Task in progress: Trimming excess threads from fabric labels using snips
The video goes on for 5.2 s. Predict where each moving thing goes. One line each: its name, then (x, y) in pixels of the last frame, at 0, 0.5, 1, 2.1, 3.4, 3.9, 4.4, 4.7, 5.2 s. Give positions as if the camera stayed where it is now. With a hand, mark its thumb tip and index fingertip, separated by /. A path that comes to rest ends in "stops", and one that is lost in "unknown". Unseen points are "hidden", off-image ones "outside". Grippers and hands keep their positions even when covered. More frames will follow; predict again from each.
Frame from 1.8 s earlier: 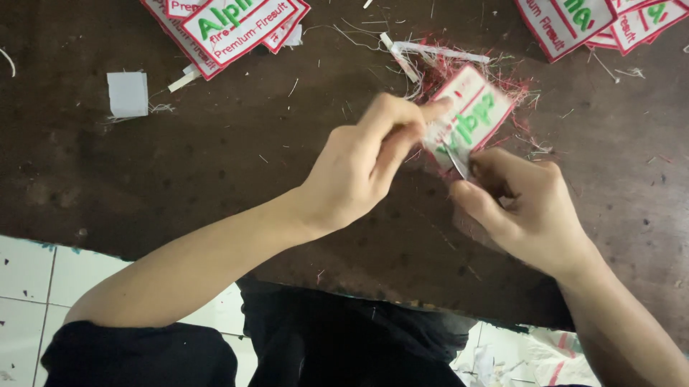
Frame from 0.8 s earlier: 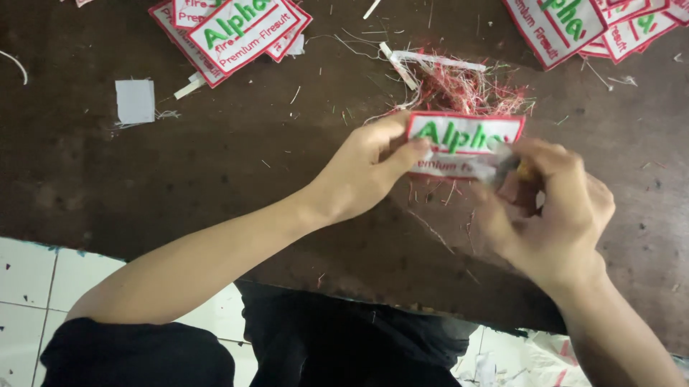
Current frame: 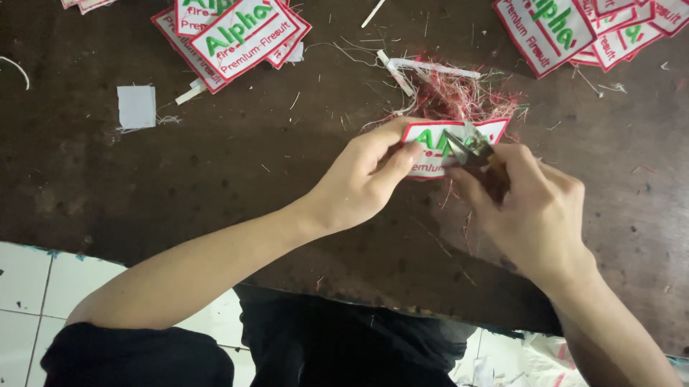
metal thread snips: (479, 154) (482, 190) (457, 189) (479, 161) (466, 166) (467, 169) (460, 174) stops
red-bordered Alpha fabric label: (452, 147) (439, 183) (438, 193) (429, 173) (432, 119) (433, 118) (429, 121) (433, 121) (449, 124)
left hand: (419, 147)/(442, 138) (437, 173)/(449, 174) (435, 181)/(425, 187) (416, 141)/(422, 157) (391, 124)/(393, 109) (405, 132)/(407, 108) (405, 137)/(412, 121) (409, 140)/(412, 121) (409, 141)/(425, 124)
right hand: (451, 174)/(489, 162) (479, 194)/(474, 155) (480, 181)/(454, 169) (465, 170)/(479, 148) (448, 187)/(467, 167) (448, 188)/(475, 177) (446, 185)/(468, 188) (447, 186)/(472, 198) (440, 190)/(470, 184)

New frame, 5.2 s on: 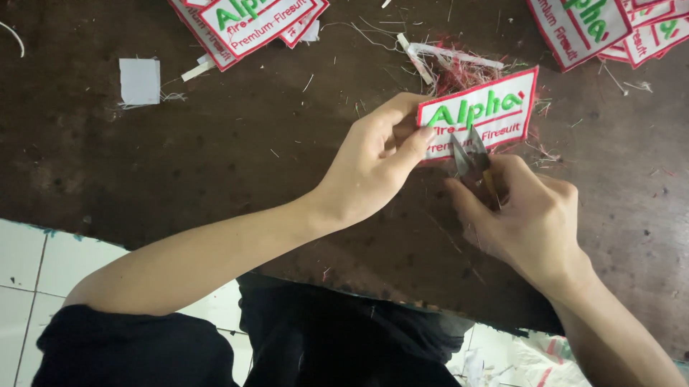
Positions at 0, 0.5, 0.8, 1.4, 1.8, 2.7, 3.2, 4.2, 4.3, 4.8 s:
metal thread snips: (478, 164) (481, 160) (482, 161) (488, 166) (477, 163) (485, 174) (472, 175) (653, 75) (637, 103) (571, 129)
red-bordered Alpha fabric label: (477, 115) (476, 109) (481, 110) (487, 102) (478, 103) (452, 127) (451, 125) (468, 128) (474, 125) (472, 121)
left hand: (432, 131)/(449, 114) (434, 129)/(443, 112) (439, 132)/(443, 116) (440, 138)/(462, 136) (440, 137)/(464, 124) (436, 129)/(420, 128) (427, 120)/(438, 115) (430, 117)/(456, 121) (434, 115)/(465, 120) (434, 112)/(457, 123)
right hand: (455, 184)/(487, 179) (457, 177)/(489, 169) (457, 177)/(490, 170) (472, 174)/(492, 180) (457, 179)/(496, 192) (466, 178)/(497, 189) (450, 183)/(494, 195) (627, 98)/(601, 106) (610, 101)/(585, 93) (544, 132)/(532, 134)

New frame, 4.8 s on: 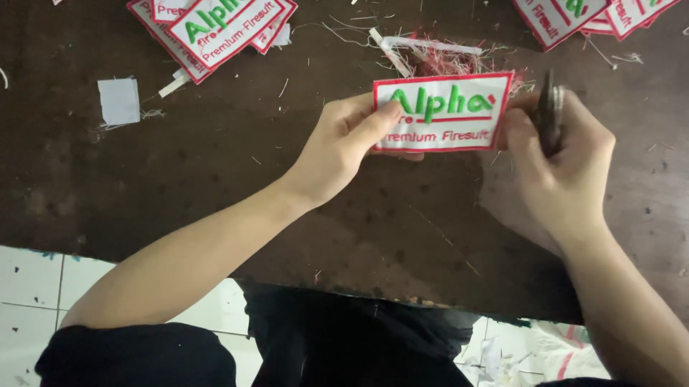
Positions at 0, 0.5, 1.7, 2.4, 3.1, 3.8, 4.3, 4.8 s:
metal thread snips: (550, 112) (524, 138) (497, 145) (495, 152) (508, 143) (504, 139) (491, 139) (501, 128)
red-bordered Alpha fabric label: (441, 113) (425, 140) (414, 142) (415, 140) (419, 138) (418, 136) (424, 130) (420, 127)
left hand: (399, 108)/(428, 116) (421, 143)/(446, 133) (413, 136)/(429, 143) (410, 132)/(436, 120) (411, 134)/(438, 122) (413, 130)/(438, 124) (411, 131)/(441, 101) (414, 125)/(442, 113)
right hand: (523, 116)/(511, 120) (502, 131)/(508, 118) (472, 150)/(509, 128) (466, 164)/(496, 132) (480, 145)/(515, 122) (478, 140)/(503, 125) (504, 129)/(493, 187) (493, 136)/(501, 127)

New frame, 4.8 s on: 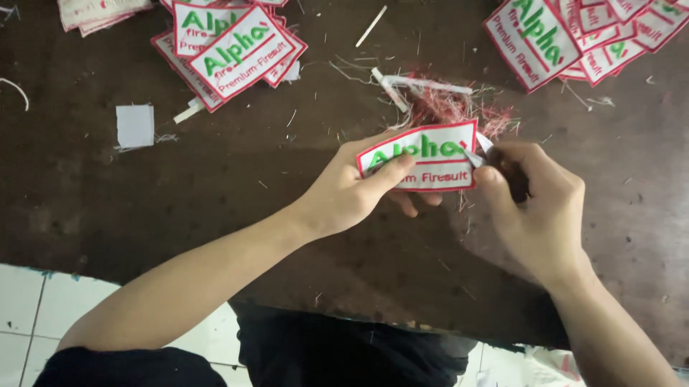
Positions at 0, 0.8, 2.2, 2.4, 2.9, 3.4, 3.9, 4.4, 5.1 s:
metal thread snips: (493, 161) (506, 190) (447, 180) (443, 187) (537, 152) (638, 98) (581, 133) (554, 144) (527, 152)
red-bordered Alpha fabric label: (420, 158) (421, 162) (448, 132) (450, 136) (455, 148) (521, 100) outside stops
red-bordered Alpha fabric label: (242, 53) (242, 53) (242, 53) (242, 53) (242, 53) (242, 53) (242, 53) (263, 21) (466, 197)
left hand: (417, 157)/(441, 147) (414, 158)/(440, 153) (401, 142)/(435, 138) (403, 143)/(436, 140) (411, 150)/(443, 148) (419, 158)/(446, 143) (424, 177)/(445, 159) (279, 50)/(217, 12) (450, 170)/(451, 143)
right hand: (486, 168)/(493, 160) (464, 190)/(472, 189) (432, 203)/(458, 191) (434, 199)/(458, 206) (512, 165)/(529, 126) (599, 93)/(586, 127) (591, 145)/(592, 116) (552, 161)/(567, 132) (512, 156)/(512, 122)

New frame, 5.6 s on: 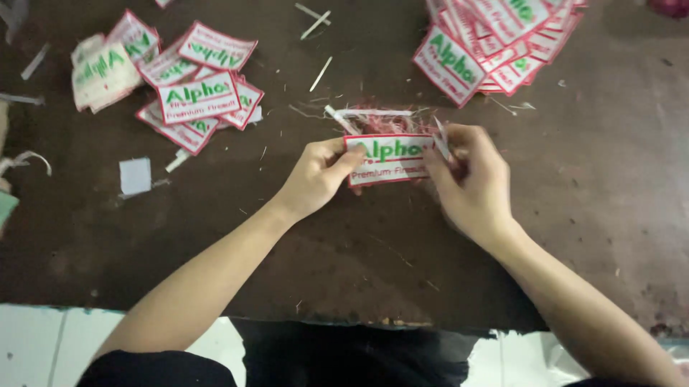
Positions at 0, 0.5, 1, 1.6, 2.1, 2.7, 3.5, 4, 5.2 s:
metal thread snips: (446, 146) (429, 162) (436, 169) (426, 174) (422, 175) (428, 190) (416, 178) (413, 179) (412, 190)
red-bordered Alpha fabric label: (392, 159) (382, 154) (387, 176) (374, 158) (377, 165) (392, 201) (373, 148) (382, 146) (382, 146)
left hand: (361, 156)/(369, 165) (361, 158)/(377, 167) (370, 169)/(397, 167) (361, 156)/(384, 177) (367, 161)/(370, 188) (388, 196)/(414, 186) (356, 148)/(384, 146) (362, 154)/(385, 152) (362, 157)/(388, 150)
right hand: (429, 156)/(444, 135) (413, 173)/(441, 148) (436, 175)/(444, 168) (415, 186)/(433, 172) (413, 187)/(432, 170) (406, 202)/(420, 168) (404, 189)/(426, 172) (401, 190)/(418, 174) (403, 201)/(422, 185)

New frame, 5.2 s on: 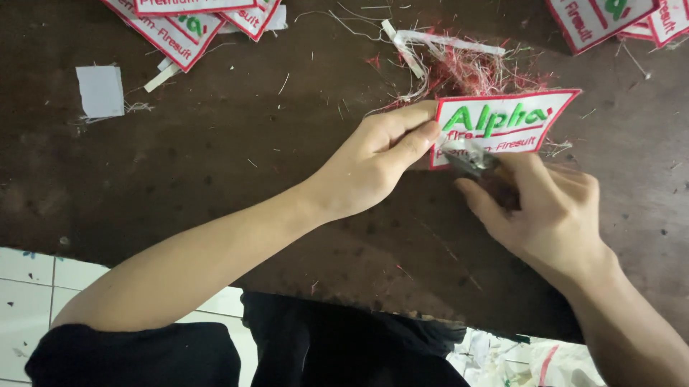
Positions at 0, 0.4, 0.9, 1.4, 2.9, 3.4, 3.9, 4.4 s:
metal thread snips: (481, 168) (486, 162) (505, 152) (497, 160) (509, 155) (498, 157) (525, 155) (522, 157)
red-bordered Alpha fabric label: (497, 127) (501, 134) (500, 125) (513, 130) (481, 136) (486, 135) (488, 123) (491, 127)
left hand: (440, 127)/(477, 116) (448, 157)/(487, 124) (439, 134)/(468, 110) (445, 141)/(470, 121) (437, 134)/(425, 126) (449, 153)/(459, 119) (445, 139)/(468, 145) (456, 152)/(484, 128)
right hand: (465, 180)/(497, 164) (464, 176)/(504, 156) (482, 168)/(542, 131) (475, 167)/(513, 159) (476, 168)/(540, 146) (473, 174)/(530, 149) (493, 159)/(548, 146) (485, 159)/(551, 151)

